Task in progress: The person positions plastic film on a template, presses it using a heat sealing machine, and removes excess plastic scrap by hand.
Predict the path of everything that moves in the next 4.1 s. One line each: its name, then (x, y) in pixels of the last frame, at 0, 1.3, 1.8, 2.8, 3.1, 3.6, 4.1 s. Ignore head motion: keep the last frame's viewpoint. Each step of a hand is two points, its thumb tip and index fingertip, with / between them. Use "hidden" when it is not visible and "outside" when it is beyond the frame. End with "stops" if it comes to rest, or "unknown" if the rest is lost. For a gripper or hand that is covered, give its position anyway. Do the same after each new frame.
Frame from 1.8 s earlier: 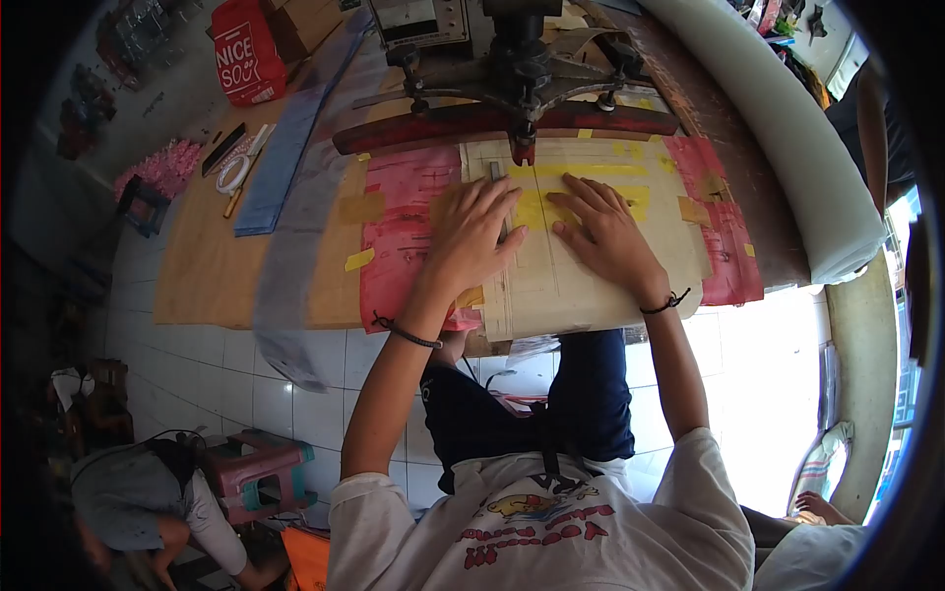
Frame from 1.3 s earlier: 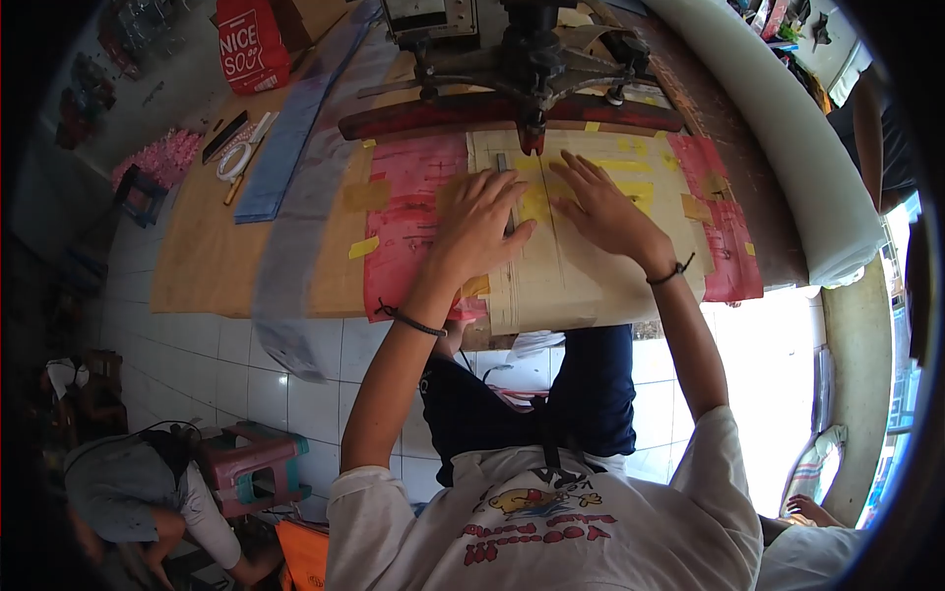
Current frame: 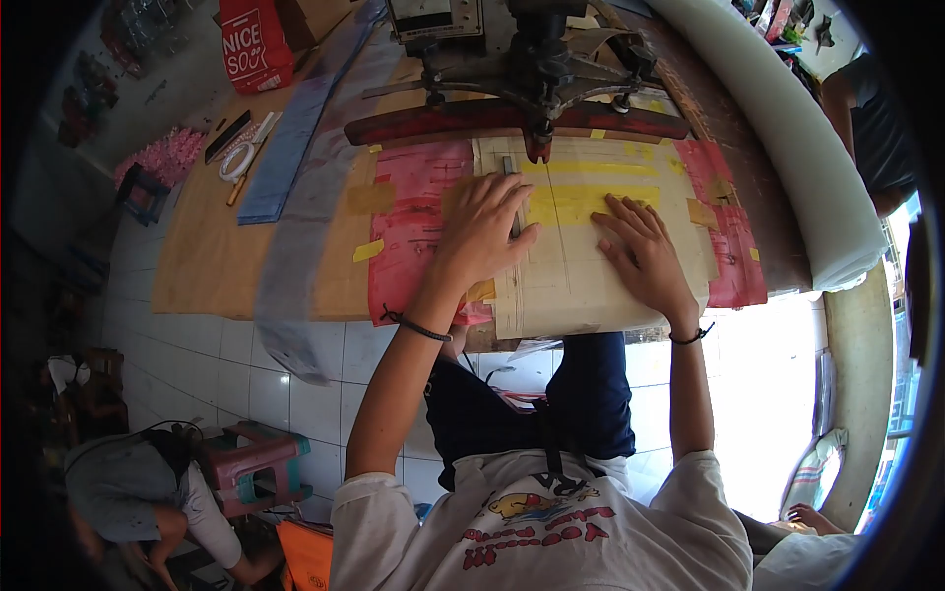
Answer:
clear plastic film sheet: (549, 263) (555, 285) (552, 277) stops
left hand: (532, 228)/(528, 186) (536, 329)/(530, 239) (511, 316)/(521, 249) (516, 312)/(507, 275) (517, 312)/(506, 277) unknown
right hand: (605, 243)/(600, 217) (594, 306)/(607, 259) (600, 308)/(599, 260) stops

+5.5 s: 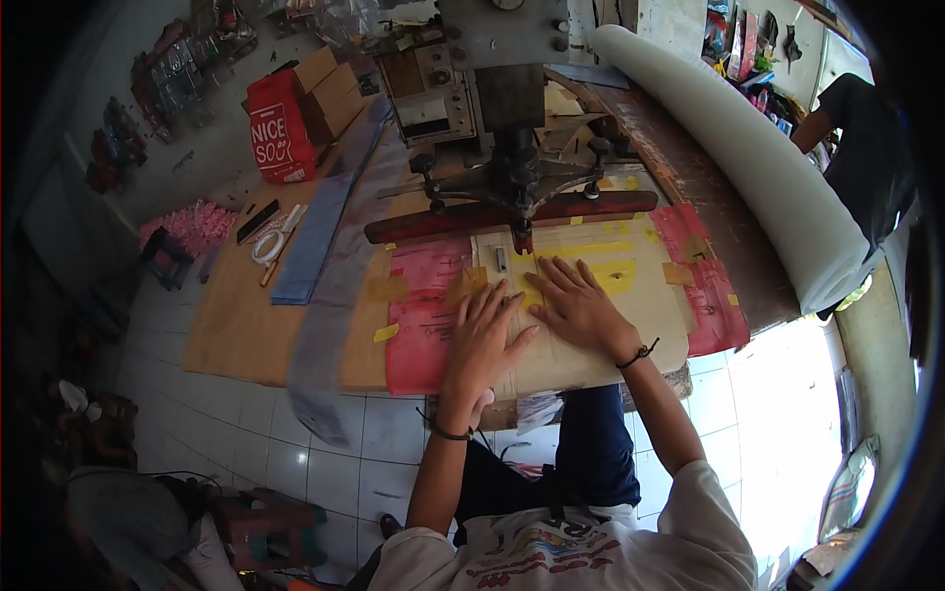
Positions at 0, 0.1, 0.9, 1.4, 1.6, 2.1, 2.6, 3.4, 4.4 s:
left hand: (534, 326)/(517, 290) (532, 331)/(517, 295) (532, 334)/(517, 293) (545, 329)/(531, 290) (552, 330)/(542, 300) (544, 319)/(522, 278) (499, 300)/(505, 293) (506, 303)/(505, 285) (531, 319)/(524, 301)

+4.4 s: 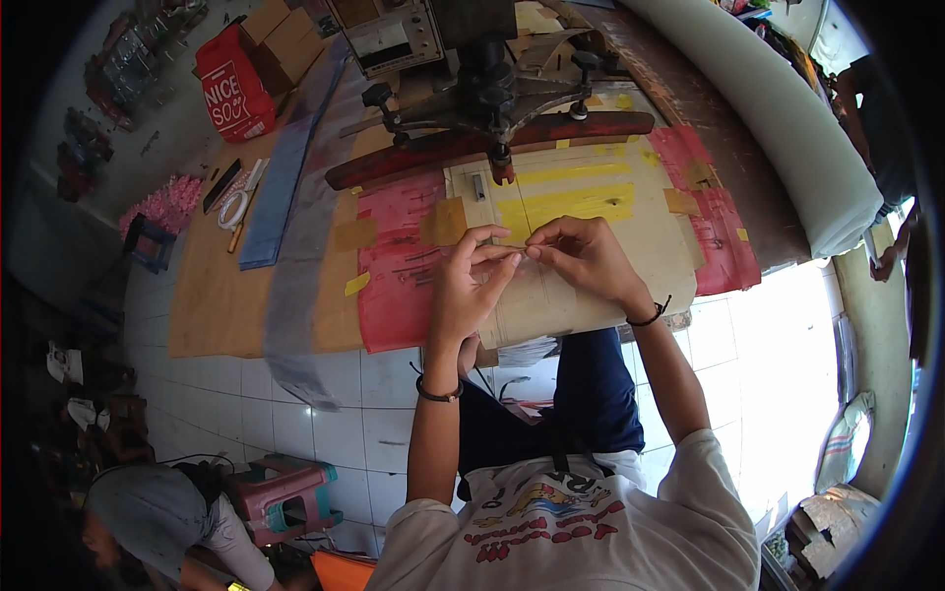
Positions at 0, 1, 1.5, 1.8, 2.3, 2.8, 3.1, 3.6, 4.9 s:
left hand: (516, 257)/(507, 236) (503, 241)/(503, 250) (503, 245)/(493, 222) (497, 240)/(487, 220) (494, 240)/(485, 220) (500, 243)/(489, 222) (528, 291)/(529, 268) (521, 265)/(506, 228) (520, 265)/(495, 226)
right hand: (533, 253)/(531, 241) (556, 256)/(556, 251) (564, 249)/(563, 245) (568, 238)/(566, 234) (588, 230)/(587, 218) (573, 287)/(569, 257) (567, 237)/(561, 212) (543, 254)/(538, 224) (531, 229)/(520, 203)

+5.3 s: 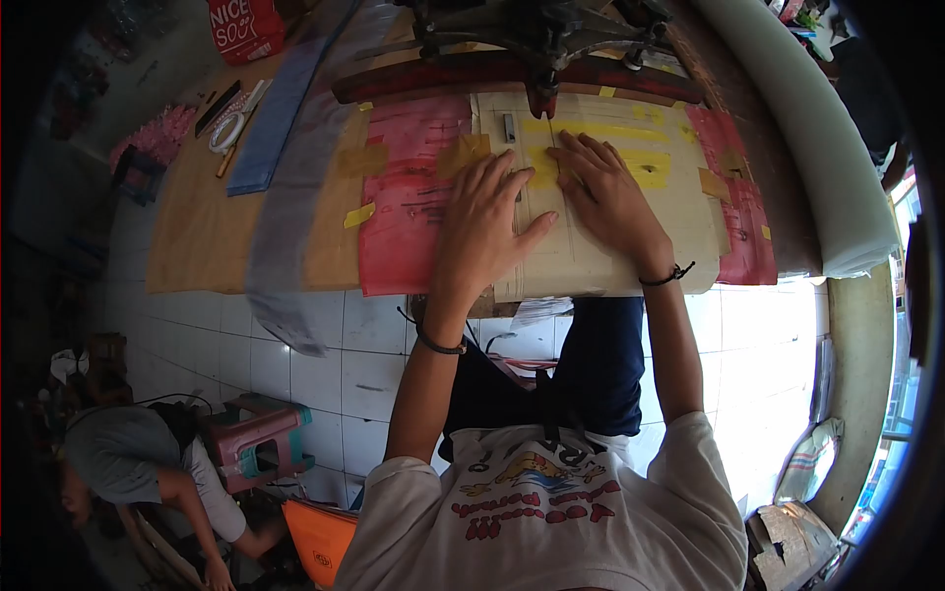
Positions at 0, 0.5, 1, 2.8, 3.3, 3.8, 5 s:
clear plastic film sheet: (546, 247) (546, 244) (546, 245) (548, 240) (548, 241) (548, 240) (550, 282)
left hand: (548, 215)/(525, 169) (547, 216)/(525, 170) (548, 216)/(527, 170) (550, 218)/(528, 170) (549, 219)/(527, 172) (551, 220)/(528, 172) (495, 201)/(500, 181)

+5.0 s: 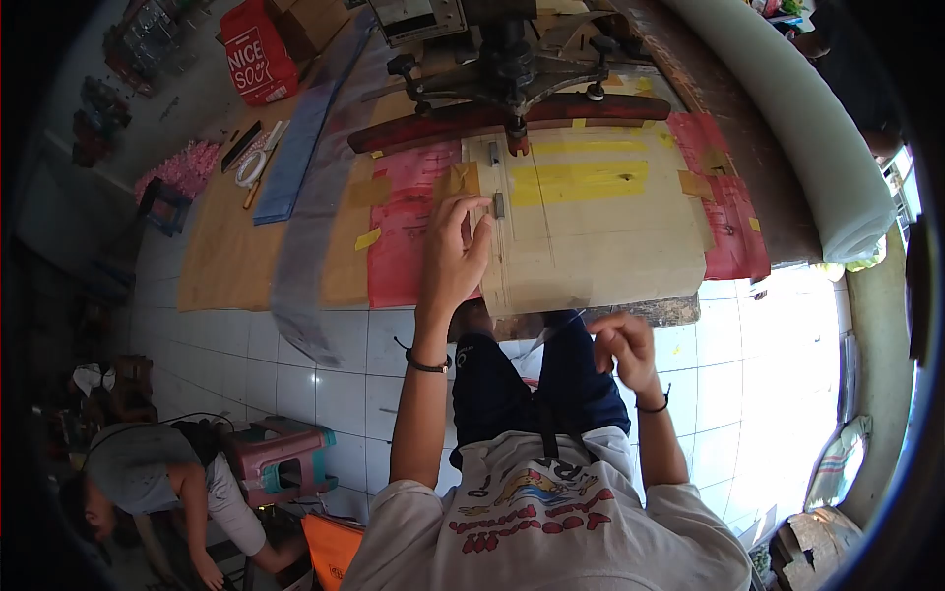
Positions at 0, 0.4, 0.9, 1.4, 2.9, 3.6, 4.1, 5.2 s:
clear plastic film sheet: (534, 288) (528, 293) (532, 293) (528, 300) (531, 297) (527, 265) (532, 249) (526, 253)
left hand: (479, 219)/(482, 202) (649, 455)/(665, 430) (675, 462)/(666, 453) (736, 433)/(716, 432) (506, 393)/(497, 375) (517, 239)/(517, 222) (522, 232)/(517, 207) (507, 220)/(502, 217)
right hand: (603, 329)/(585, 331) (553, 364)/(549, 358) (559, 353)/(551, 348) (554, 355)/(548, 351) (556, 349)/(548, 345) (553, 200)/(546, 171) (546, 204)/(543, 173) (552, 216)/(552, 205)

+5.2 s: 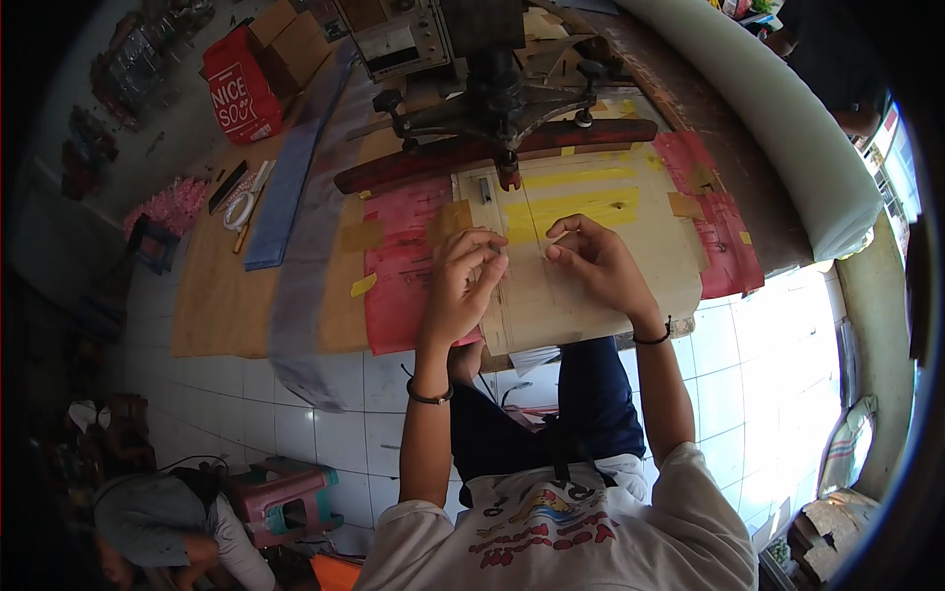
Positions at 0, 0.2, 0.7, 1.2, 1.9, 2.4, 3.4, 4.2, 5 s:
clear plastic film sheet: (526, 293) (520, 295) (529, 299) (527, 299) (528, 302) (528, 305) (528, 307) (527, 313) (554, 337)
left hand: (505, 261)/(499, 257) (488, 253)/(492, 264) (509, 276)/(501, 272) (505, 269)/(496, 270) (505, 270)/(494, 277) (502, 270)/(491, 276) (503, 275)/(492, 286) (503, 270)/(502, 286) (462, 305)/(469, 323)
right hand: (549, 254)/(549, 242) (550, 257)/(548, 240) (557, 252)/(555, 238) (553, 256)/(550, 250) (556, 251)/(555, 255) (559, 249)/(558, 255) (551, 263)/(550, 274) (555, 273)/(554, 272) (696, 330)/(651, 330)

